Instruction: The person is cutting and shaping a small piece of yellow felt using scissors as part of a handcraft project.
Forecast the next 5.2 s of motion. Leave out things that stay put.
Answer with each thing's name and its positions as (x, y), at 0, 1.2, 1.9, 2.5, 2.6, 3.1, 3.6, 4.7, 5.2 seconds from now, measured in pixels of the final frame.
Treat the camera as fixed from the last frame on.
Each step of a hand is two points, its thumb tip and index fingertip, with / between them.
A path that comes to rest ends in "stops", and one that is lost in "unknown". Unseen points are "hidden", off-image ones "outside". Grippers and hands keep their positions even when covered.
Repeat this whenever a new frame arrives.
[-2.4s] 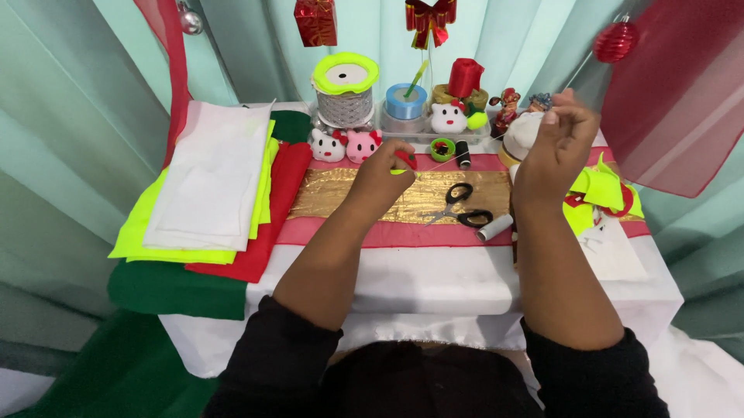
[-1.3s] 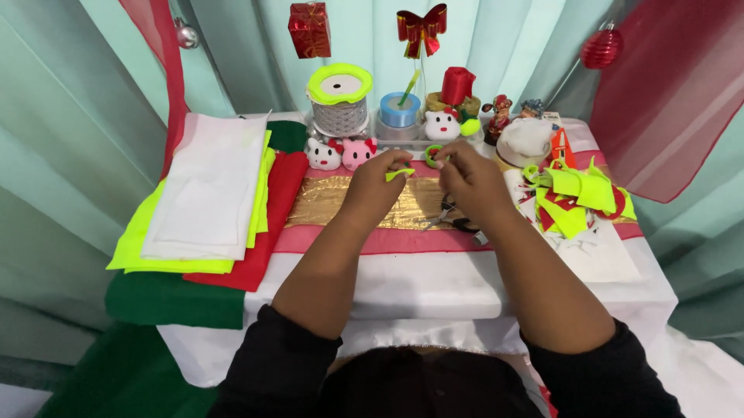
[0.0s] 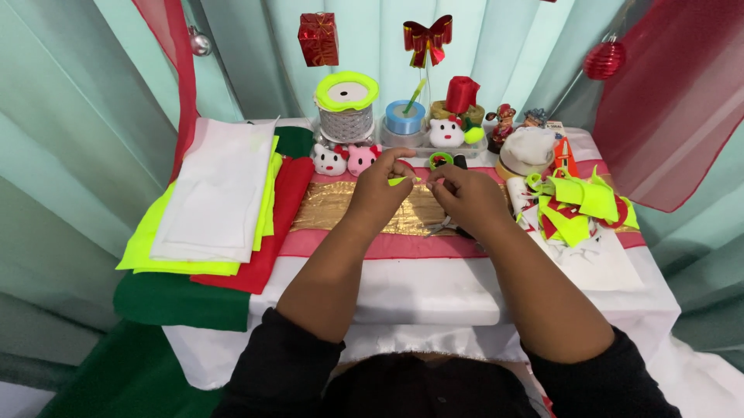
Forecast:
small neon yellow felt piece: (400, 180) (404, 182) (411, 190) (417, 198) (417, 198) (417, 199) (420, 199) (422, 187) (416, 177)
left hand: (411, 182)/(412, 154) (416, 183)/(422, 158) (417, 173)/(417, 150) (427, 177)/(426, 160) (427, 178)/(426, 161) (428, 181)/(429, 165) (427, 182)/(426, 160) (415, 191)/(420, 183) (407, 173)/(418, 178)
right hand: (437, 186)/(432, 182) (434, 187)/(429, 181) (432, 178)/(426, 175) (432, 173)/(423, 168) (432, 172)/(423, 168) (433, 177)/(429, 175) (437, 180)/(436, 160) (533, 129)/(538, 126) (570, 114)/(578, 114)

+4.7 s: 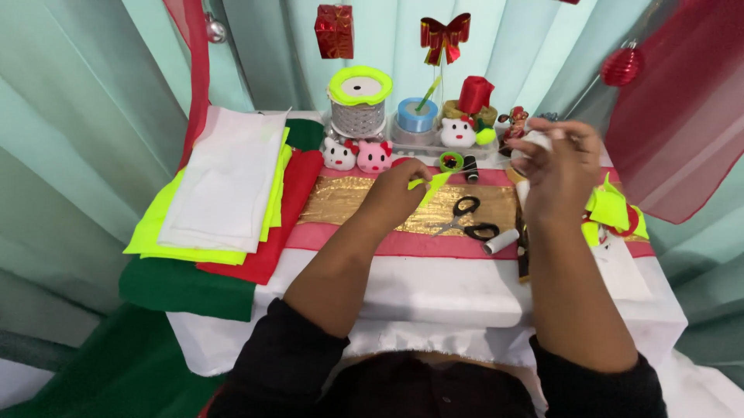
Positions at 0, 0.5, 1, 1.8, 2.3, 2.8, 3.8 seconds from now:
small neon yellow felt piece: (431, 185) (426, 174) (424, 166) (421, 164) (410, 150) (415, 150) (401, 145)
left hand: (425, 188)/(429, 180) (418, 169)/(428, 175) (409, 178)/(430, 160) (429, 171)/(427, 165) (410, 154)/(415, 146) (413, 170)/(422, 145) (407, 164)/(404, 137)
right hand: (549, 131)/(554, 129) (588, 118)/(597, 118) (580, 129)/(579, 120) (496, 143)/(486, 137) (500, 142)/(489, 139) (520, 140)/(514, 135) (580, 140)/(584, 138)

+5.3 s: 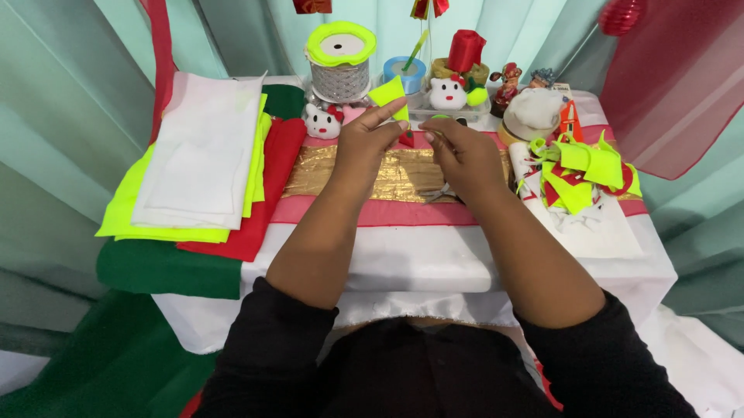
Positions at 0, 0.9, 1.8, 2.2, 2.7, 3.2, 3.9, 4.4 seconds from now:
small neon yellow felt piece: (391, 98) (404, 106) (404, 106) (407, 109) (409, 112) (409, 113) (406, 113) (403, 109)
left hand: (404, 125)/(399, 100) (411, 136)/(409, 106) (412, 137)/(410, 109) (414, 139)/(413, 110) (418, 142)/(417, 112) (419, 146)/(418, 116) (411, 143)/(416, 112) (409, 139)/(410, 111)
right hand: (429, 136)/(420, 129) (433, 140)/(425, 131) (438, 139)/(424, 135) (437, 139)/(424, 132) (444, 144)/(424, 137) (429, 144)/(420, 139) (447, 130)/(438, 131) (437, 134)/(425, 131)

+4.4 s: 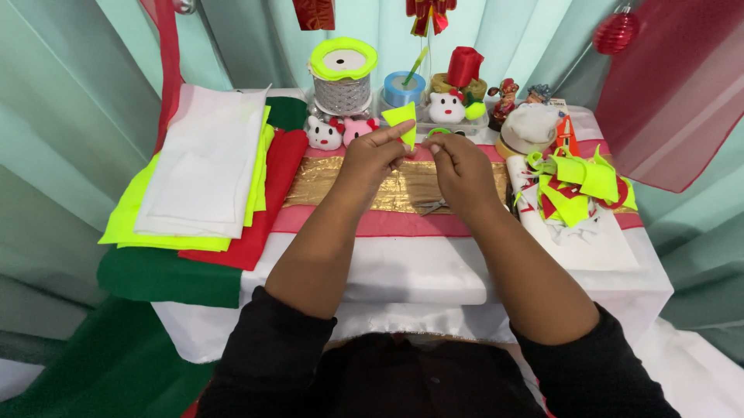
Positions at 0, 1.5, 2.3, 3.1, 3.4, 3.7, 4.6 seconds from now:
left hand: (407, 150)/(409, 123) (408, 148)/(408, 122) (411, 150)/(411, 124) (414, 153)/(414, 126) (416, 155)/(418, 127) (414, 156)/(418, 129) (415, 160)/(418, 134)
right hand: (434, 146)/(423, 143) (427, 158)/(419, 153) (430, 156)/(419, 153) (431, 156)/(418, 150) (428, 156)/(417, 154) (429, 160)/(425, 146) (424, 155)/(420, 150)

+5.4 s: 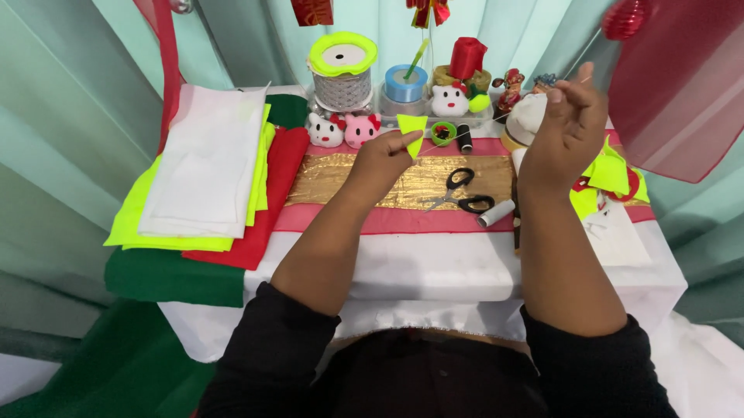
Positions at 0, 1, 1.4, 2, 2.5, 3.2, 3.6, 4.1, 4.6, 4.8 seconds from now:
small neon yellow felt piece: (412, 131) (396, 119) (398, 119) (398, 119) (399, 117) (406, 120) stops
sewing needle with white thread: (548, 86) (416, 151) (414, 153) (414, 154) (414, 153) (420, 152) (420, 153) hidden hidden hidden
left hand: (408, 157)/(422, 129) (407, 138)/(409, 117) (414, 141)/(414, 121) (411, 142)/(413, 120) (412, 142)/(416, 120) (410, 146)/(418, 126) (407, 147)/(418, 129) (410, 150)/(424, 135) (415, 145)/(418, 119) (417, 148)/(420, 120)
right hand: (561, 92)/(560, 89) (423, 157)/(417, 149) (416, 163)/(414, 158) (417, 163)/(412, 160) (416, 165)/(411, 162) (418, 163)/(414, 159) (420, 162)/(415, 159) (423, 158)/(420, 158) (430, 148)/(424, 139) (429, 149)/(423, 139)

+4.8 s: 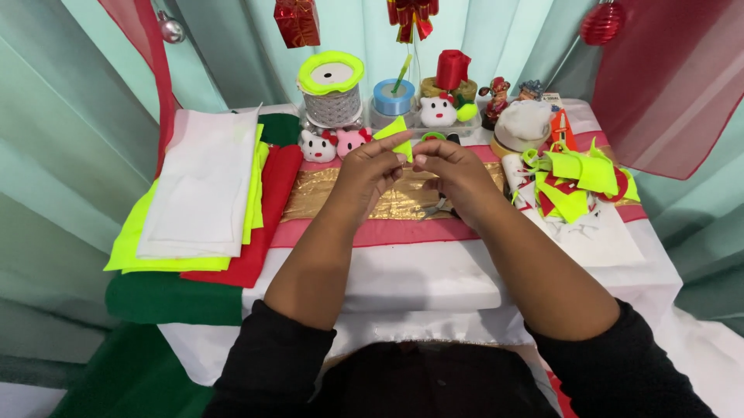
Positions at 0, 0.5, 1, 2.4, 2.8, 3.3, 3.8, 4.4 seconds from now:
sewing needle with white thread: hidden (420, 154) (477, 128) (559, 98) (431, 141) (409, 153) stops
left hand: (405, 159)/(407, 132) (409, 166)/(411, 134) (406, 171)/(416, 139) (401, 170)/(418, 144) (398, 157)/(403, 130) stops
right hand: (417, 160)/(411, 150) (430, 151)/(429, 151) (500, 126)/(500, 129) (568, 96)/(567, 92) (440, 142)/(433, 144) (420, 160)/(412, 156) stops

